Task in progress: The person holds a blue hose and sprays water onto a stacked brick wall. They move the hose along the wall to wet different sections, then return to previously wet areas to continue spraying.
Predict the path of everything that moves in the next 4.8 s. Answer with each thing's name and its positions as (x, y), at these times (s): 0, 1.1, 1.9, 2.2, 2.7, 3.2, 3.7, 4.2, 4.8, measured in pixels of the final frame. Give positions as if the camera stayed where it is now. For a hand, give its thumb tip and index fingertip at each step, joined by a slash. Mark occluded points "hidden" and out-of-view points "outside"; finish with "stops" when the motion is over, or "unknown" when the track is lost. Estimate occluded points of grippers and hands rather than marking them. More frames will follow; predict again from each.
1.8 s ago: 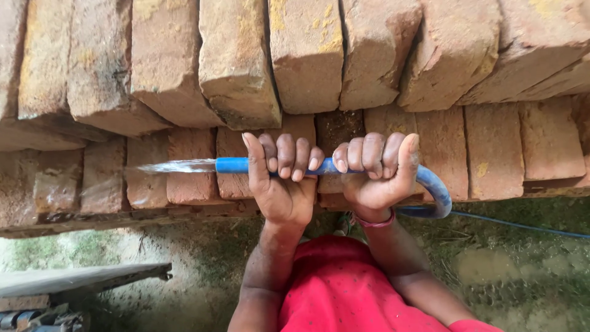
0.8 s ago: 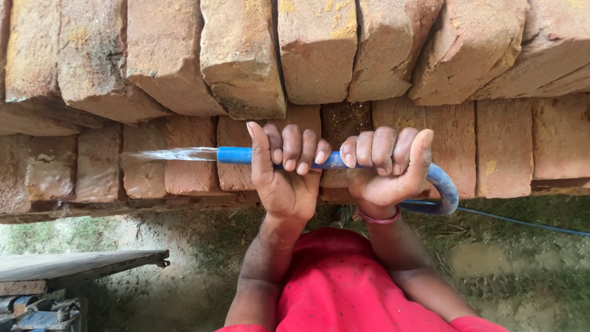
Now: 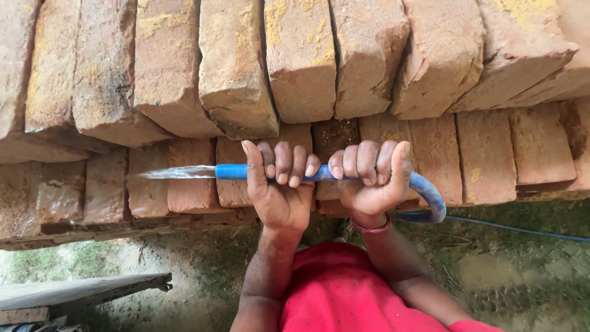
blue hose: (324, 172) (324, 171) (328, 169) (327, 168) (327, 168) (319, 166) (303, 163) (305, 156) (313, 151)
left hand: (242, 144)/(268, 171) (243, 141)/(269, 169) (246, 138)/(273, 168) (245, 139)/(271, 167) (244, 137)/(270, 166) (235, 134)/(262, 163) (220, 131)/(247, 161) (221, 128)/(250, 154) (228, 121)/(259, 147)
right hand: (410, 146)/(382, 176) (412, 145)/(384, 175) (416, 144)/(388, 173) (417, 142)/(387, 173) (417, 141)/(388, 171) (413, 139)/(381, 172) (388, 126)/(368, 161) (386, 120)/(369, 153) (396, 116)/(377, 150)

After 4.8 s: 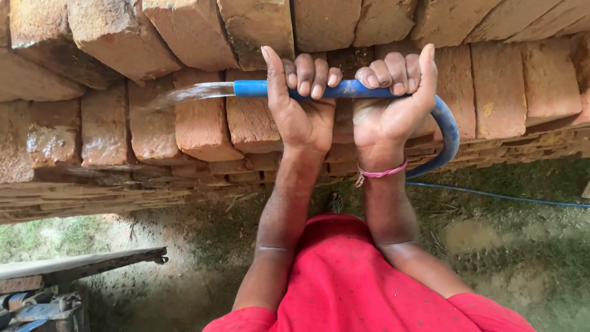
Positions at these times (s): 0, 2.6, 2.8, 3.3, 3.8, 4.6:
blue hose: (348, 89) (375, 72) (360, 84) (354, 86) (387, 120) (318, 175)
left hand: (257, 53)/(290, 84) (248, 49)/(280, 96) (243, 54)/(276, 105) (230, 64)/(265, 112) (270, 86)/(293, 141) (265, 138)/(270, 173)
right hand: (438, 48)/(414, 88) (459, 46)/(448, 71) (455, 55)/(442, 81) (444, 55)/(435, 80) (492, 107)/(460, 126) (395, 152)/(373, 176)

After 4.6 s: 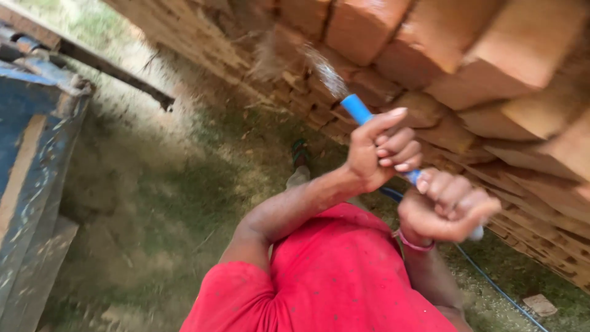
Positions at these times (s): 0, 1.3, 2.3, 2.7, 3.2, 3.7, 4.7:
blue hose: (414, 175) (410, 149) (408, 148) (403, 144) (397, 141) (407, 158) (434, 183)
left hand: (402, 108)/(374, 141) (400, 82)/(375, 112) (396, 79)/(371, 111) (395, 74)/(369, 104) (383, 73)/(362, 102) (398, 97)/(374, 123) (424, 117)/(401, 142)
right hand: (502, 208)/(456, 211) (485, 164)/(448, 174) (485, 160)/(446, 173) (480, 156)/(441, 168) (470, 150)/(434, 163) (479, 170)/(444, 181) (511, 204)/(471, 212)

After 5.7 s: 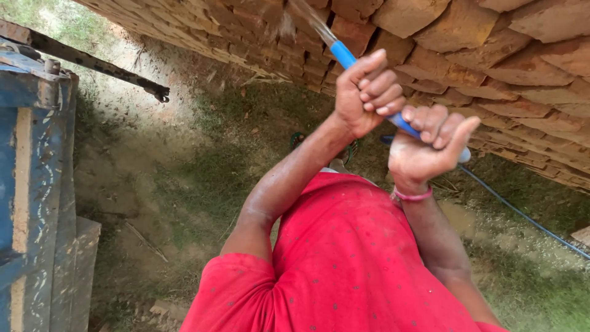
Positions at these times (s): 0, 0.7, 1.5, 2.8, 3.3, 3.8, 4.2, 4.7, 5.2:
blue hose: (398, 120) (407, 127) (383, 133) (381, 140) (370, 129) (387, 128) (395, 130) (408, 151) (399, 158)
left hand: (379, 51)/(359, 85) (389, 58)/(369, 93) (363, 76)/(348, 105) (369, 91)/(355, 115) (354, 79)/(341, 105) (373, 77)/(356, 103) (380, 78)/(364, 102) (400, 99)/(382, 121) (395, 108)/(377, 128)
right hand: (482, 127)/(443, 141) (494, 138)/(452, 151) (450, 136)/(421, 150) (435, 144)/(413, 155) (421, 129)/(401, 142) (449, 132)/(421, 145) (462, 135)/(431, 149) (471, 163)/(441, 172) (459, 167)/(431, 177)

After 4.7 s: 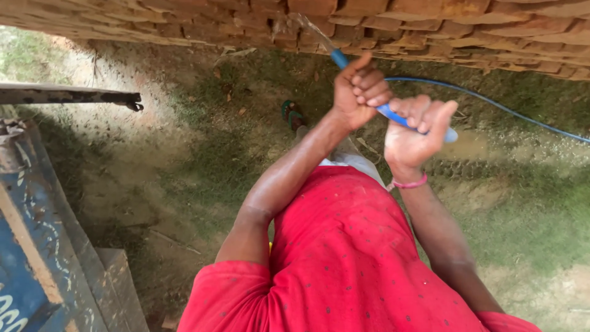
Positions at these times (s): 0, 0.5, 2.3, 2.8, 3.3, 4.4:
blue hose: (386, 111) (379, 120) hidden outside outside outside
left hand: (364, 52)/(351, 82) (361, 64)/(347, 92) unknown
right hand: (457, 108)/(426, 126) (444, 116)/(417, 133) unknown

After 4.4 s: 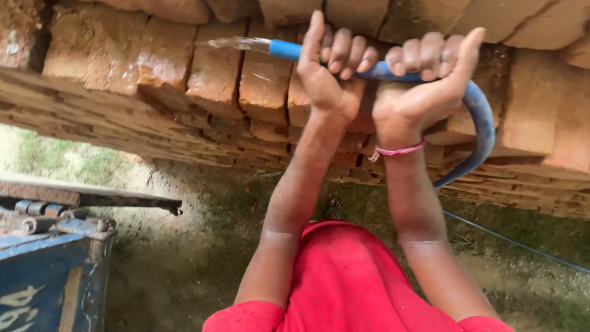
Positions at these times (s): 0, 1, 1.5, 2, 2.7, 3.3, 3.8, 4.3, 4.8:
blue hose: (380, 70) (389, 78) (387, 81) (388, 80) (387, 76) (479, 55) (414, 42) (357, 30) (339, 45)
left hand: (311, 16)/(321, 58) (320, 26)/(328, 69) (319, 29)/(327, 72) (321, 29)/(326, 73) (319, 25)/(325, 68) (400, 3)/(404, 51) outside/(351, 30) (300, 4)/(302, 32) (276, 15)/(284, 40)
right hand: (488, 38)/(446, 72) (497, 50)/(450, 84) (496, 52)/(449, 87) (496, 50)/(449, 85) (495, 50)/(450, 82) (501, 16)/(463, 53) unknown

